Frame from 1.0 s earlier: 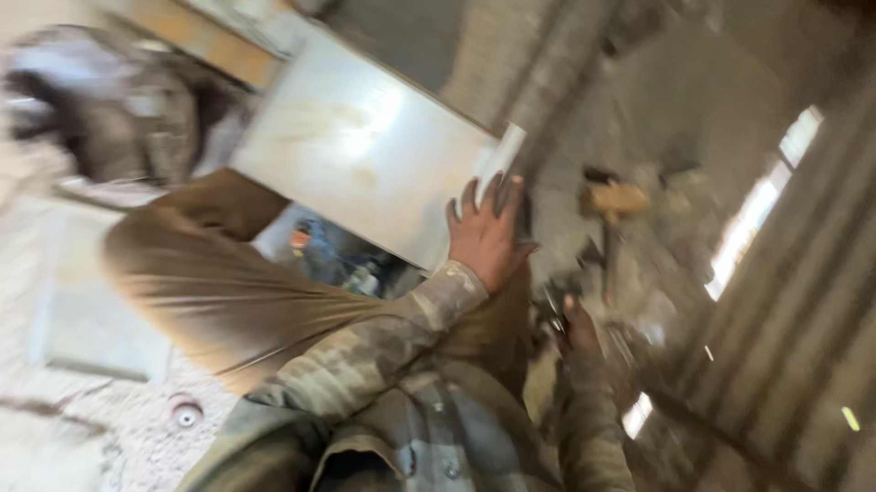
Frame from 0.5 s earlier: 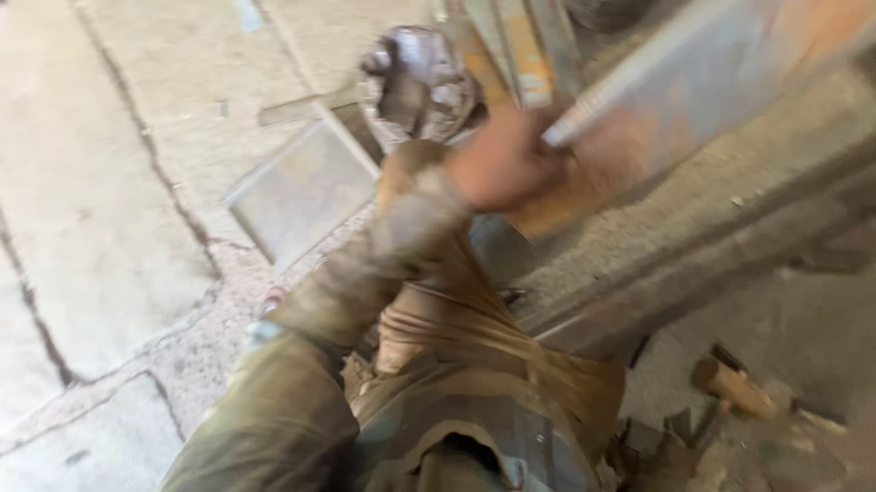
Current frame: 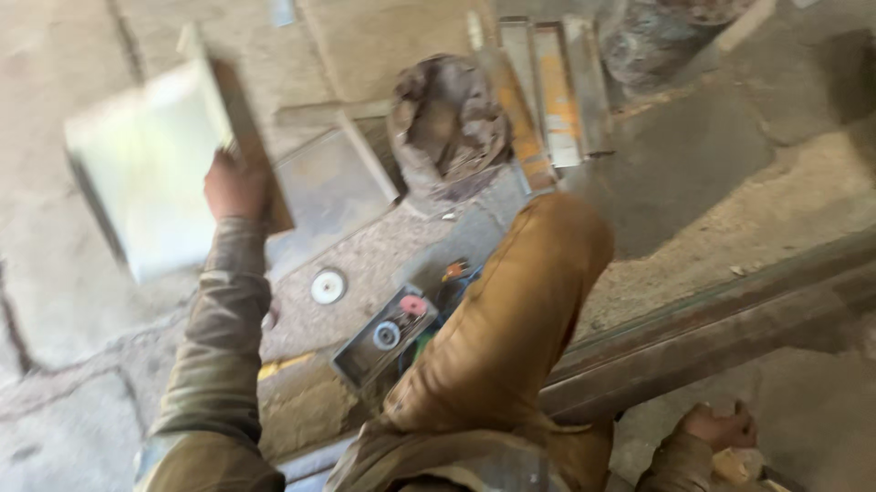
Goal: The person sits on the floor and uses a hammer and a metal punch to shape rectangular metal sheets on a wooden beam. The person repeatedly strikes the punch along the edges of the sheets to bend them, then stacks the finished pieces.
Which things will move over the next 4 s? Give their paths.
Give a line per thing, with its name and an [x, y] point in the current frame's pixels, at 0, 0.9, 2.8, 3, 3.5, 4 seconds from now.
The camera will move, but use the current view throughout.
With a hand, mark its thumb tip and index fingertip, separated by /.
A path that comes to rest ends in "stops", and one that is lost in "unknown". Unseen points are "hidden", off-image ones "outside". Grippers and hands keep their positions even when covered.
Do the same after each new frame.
shiny folded metal sheet: [167, 167] [278, 211] [278, 211] [271, 217] [309, 234] [287, 254]
bunch of rusty metal strips: [542, 98] [533, 109] [725, 275] [722, 304] [695, 313] [696, 320]
left hand: [253, 156]/[234, 154] [492, 106]/[474, 93] [391, 145]/[379, 145] [374, 168]/[318, 166] [394, 245]/[370, 229] [384, 279]/[360, 271]
right hand: [714, 406]/[745, 400] [592, 136]/[618, 125] [688, 310]/[699, 301] [676, 315]/[692, 314] [670, 341]/[692, 343] [668, 368]/[698, 376]

